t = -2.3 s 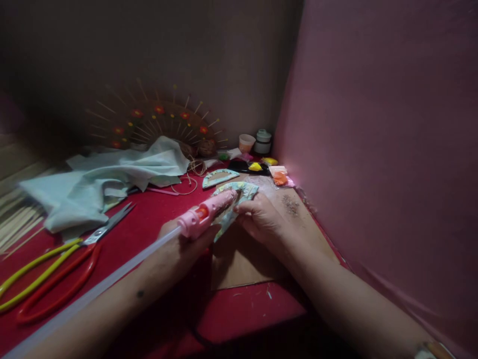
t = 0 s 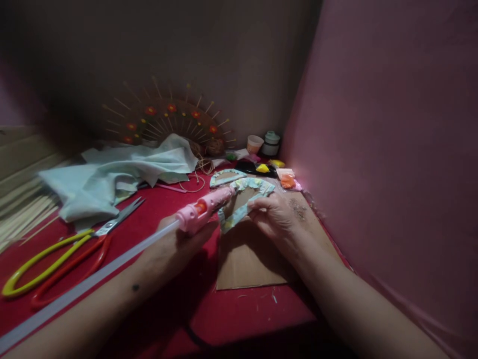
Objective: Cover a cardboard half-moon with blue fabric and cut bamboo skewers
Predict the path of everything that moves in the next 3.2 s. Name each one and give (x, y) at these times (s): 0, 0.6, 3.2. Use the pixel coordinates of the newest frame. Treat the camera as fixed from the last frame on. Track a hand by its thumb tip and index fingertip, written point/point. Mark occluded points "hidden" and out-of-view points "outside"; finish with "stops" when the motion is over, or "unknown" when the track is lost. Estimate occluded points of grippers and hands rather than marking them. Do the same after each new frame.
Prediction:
pink hot glue gun: (202, 209) (201, 211) (192, 204)
left hand: (222, 220)/(223, 197) (221, 220)/(222, 195) (214, 217)/(216, 190)

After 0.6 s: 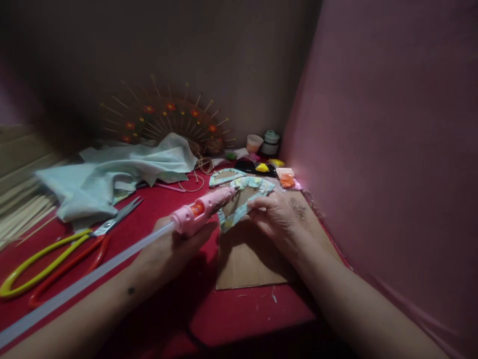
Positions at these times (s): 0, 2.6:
pink hot glue gun: (200, 210) (191, 203)

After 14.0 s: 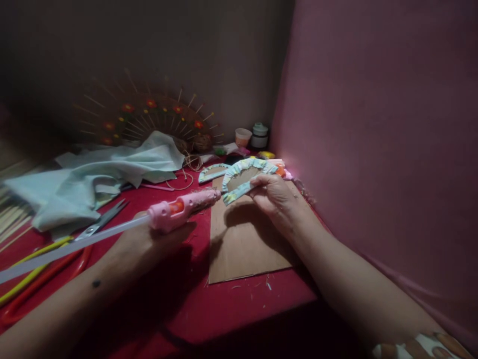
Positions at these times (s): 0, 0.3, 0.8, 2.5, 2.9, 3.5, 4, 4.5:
pink hot glue gun: (180, 209) (183, 209) (180, 210) hidden (170, 207) (283, 199) (272, 207) (272, 207)
larger fabric-covered cardboard half-moon: (246, 177) (247, 176) (247, 176) (246, 177) (261, 161) (443, 111) (276, 179) (248, 189)
right hand: (251, 183)/(261, 173) (252, 182)/(262, 173) (252, 183)/(262, 173) (252, 183)/(261, 174) (264, 168)/(274, 162) unknown

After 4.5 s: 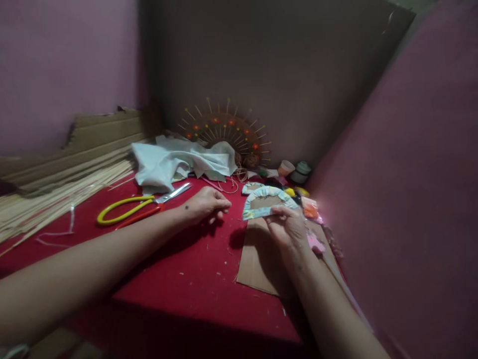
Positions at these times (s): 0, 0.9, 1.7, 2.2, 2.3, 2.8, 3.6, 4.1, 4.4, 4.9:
larger fabric-covered cardboard half-moon: (303, 220) (253, 209) (235, 215) (237, 212) (237, 213) (232, 213) (234, 202) (240, 207) stops
left hand: (233, 204)/(227, 209) (240, 210)/(237, 217) (233, 207)/(229, 213) (224, 214)/(231, 213) (222, 217)/(232, 214) (221, 226)/(228, 220) (225, 220)/(235, 213) (227, 231)/(235, 230) (233, 230)/(239, 228) (239, 223)/(241, 219)

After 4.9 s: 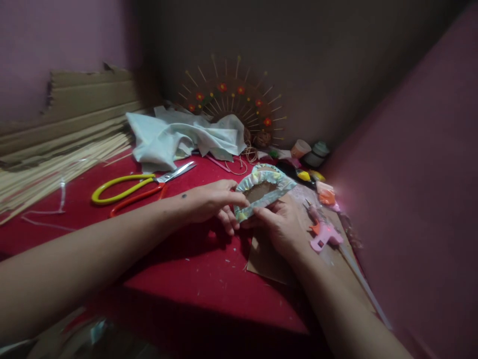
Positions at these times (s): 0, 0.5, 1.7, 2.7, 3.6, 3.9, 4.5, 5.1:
larger fabric-covered cardboard half-moon: (262, 191) (274, 187) (263, 188) (209, 209) (212, 222) stops
left hand: (250, 207)/(251, 203) (231, 182)/(234, 175) (237, 174)/(237, 174) (217, 194)/(217, 197) (225, 165)/(223, 171) (255, 189)/(246, 187) (258, 194)/(251, 204) (258, 192)/(250, 203)
right hand: (251, 210)/(244, 208) (268, 200)/(267, 199) (266, 203)/(267, 205) (276, 206)/(276, 195) (313, 200)/(311, 175) (255, 183)/(250, 184) (253, 197)/(252, 197) (256, 197)/(251, 200)

